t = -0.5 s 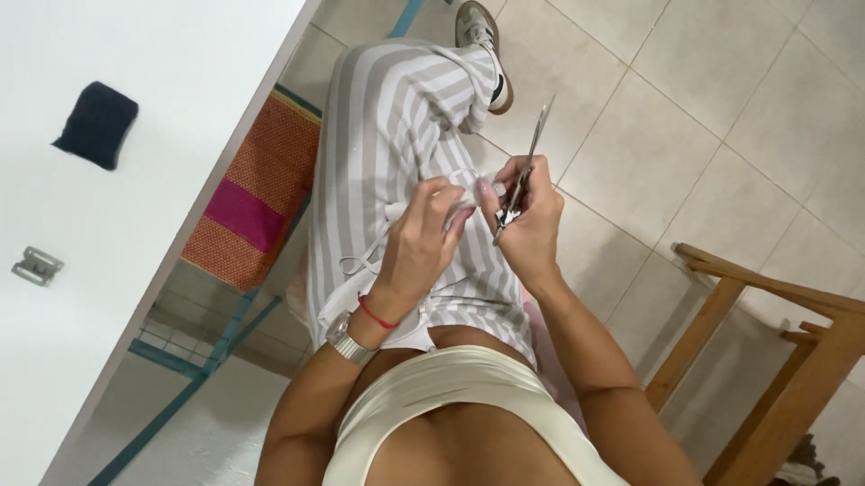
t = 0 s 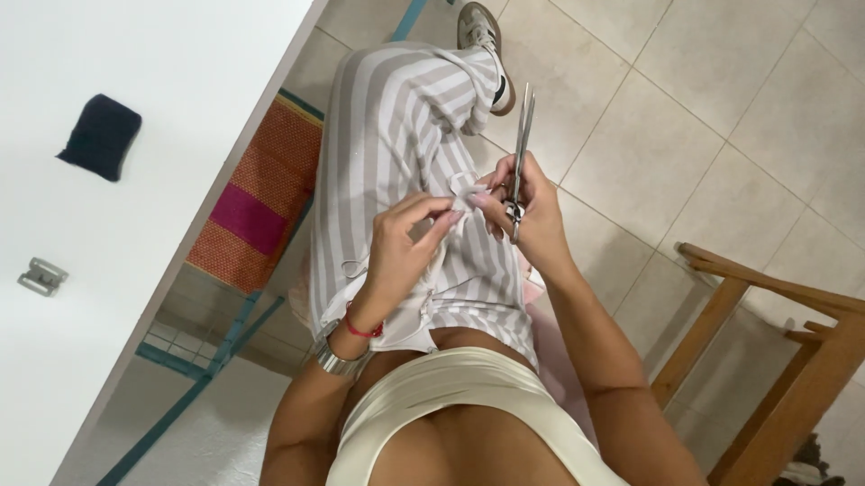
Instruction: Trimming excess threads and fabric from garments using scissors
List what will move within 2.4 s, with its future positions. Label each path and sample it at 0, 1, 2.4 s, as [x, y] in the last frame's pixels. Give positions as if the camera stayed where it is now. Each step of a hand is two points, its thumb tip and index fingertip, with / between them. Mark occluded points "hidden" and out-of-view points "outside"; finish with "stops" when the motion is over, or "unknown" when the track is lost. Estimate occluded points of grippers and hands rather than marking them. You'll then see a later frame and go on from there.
metal scissors: [519, 173] [504, 282] [486, 285]
white garment with straps: [416, 283] [407, 296] [405, 305]
left hand: [459, 216]/[459, 207] [430, 233]/[433, 246] [452, 263]/[444, 274]
right hand: [476, 195]/[499, 182] [522, 347]/[493, 310] [502, 345]/[473, 324]

